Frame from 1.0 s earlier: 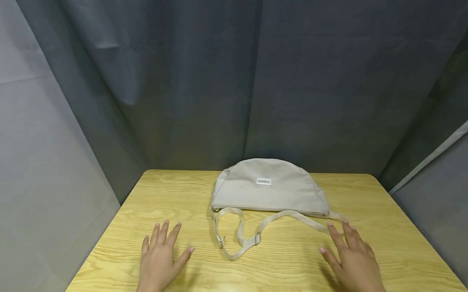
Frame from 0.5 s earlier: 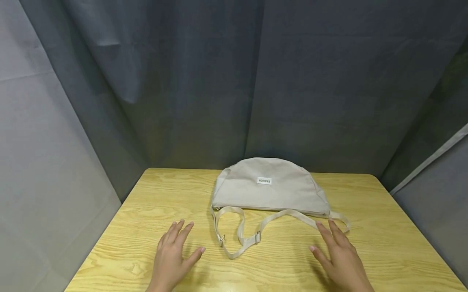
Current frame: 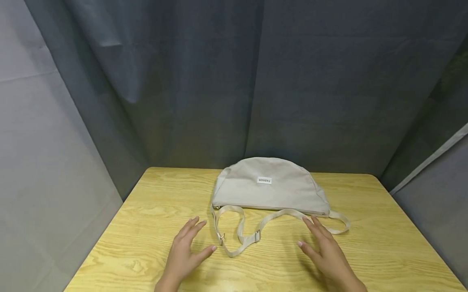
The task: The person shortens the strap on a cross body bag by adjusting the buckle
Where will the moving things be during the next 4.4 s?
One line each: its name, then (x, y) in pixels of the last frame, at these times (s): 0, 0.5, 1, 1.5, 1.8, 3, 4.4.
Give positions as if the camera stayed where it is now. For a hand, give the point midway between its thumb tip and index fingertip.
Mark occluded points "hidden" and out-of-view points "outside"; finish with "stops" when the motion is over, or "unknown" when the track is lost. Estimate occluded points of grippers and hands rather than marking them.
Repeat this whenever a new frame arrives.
left hand: (219, 232) (235, 232) (245, 232) (256, 233) (258, 232) (253, 243) (252, 245)
right hand: (305, 227) (290, 224) (275, 224) (270, 223) (268, 222) (269, 239) (262, 242)

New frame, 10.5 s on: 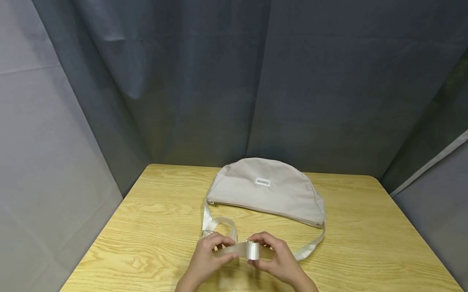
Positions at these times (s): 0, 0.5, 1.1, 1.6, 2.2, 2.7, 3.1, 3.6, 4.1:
left hand: (243, 248) (236, 245) (248, 243) (249, 245) (239, 246) (233, 247) (243, 248) (251, 251) (249, 253)

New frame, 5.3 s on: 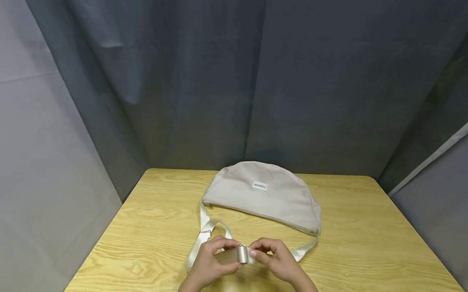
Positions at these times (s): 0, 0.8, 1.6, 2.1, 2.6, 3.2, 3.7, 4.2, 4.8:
left hand: (247, 253) (244, 253) (244, 252) (246, 254) (245, 252) (247, 255) (242, 254) (234, 257) (223, 254)

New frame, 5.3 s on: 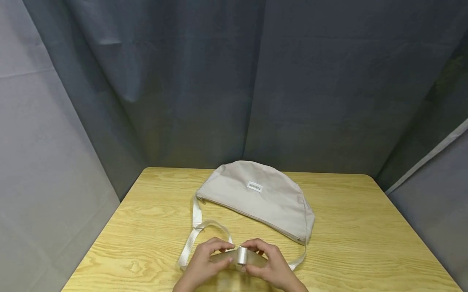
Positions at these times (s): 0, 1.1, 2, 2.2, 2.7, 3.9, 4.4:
left hand: (241, 250) (230, 252) (235, 254) (235, 254) (248, 257) (245, 254) (241, 251)
right hand: (249, 253) (250, 254) (250, 257) (249, 257) (249, 256) (252, 252) (262, 252)

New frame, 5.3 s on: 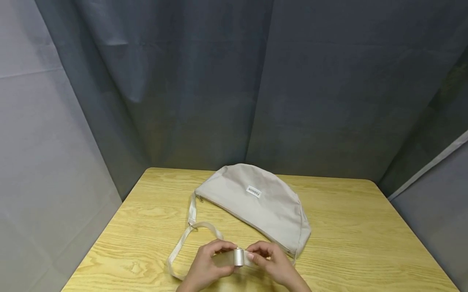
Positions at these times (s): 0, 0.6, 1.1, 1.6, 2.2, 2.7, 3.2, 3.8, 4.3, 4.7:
left hand: (244, 254) (243, 253) (245, 254) (245, 254) (247, 254) (239, 253) (234, 255) (226, 256) (240, 253) (238, 253)
right hand: (254, 250) (262, 252) (252, 251) (250, 252) (248, 254) stops

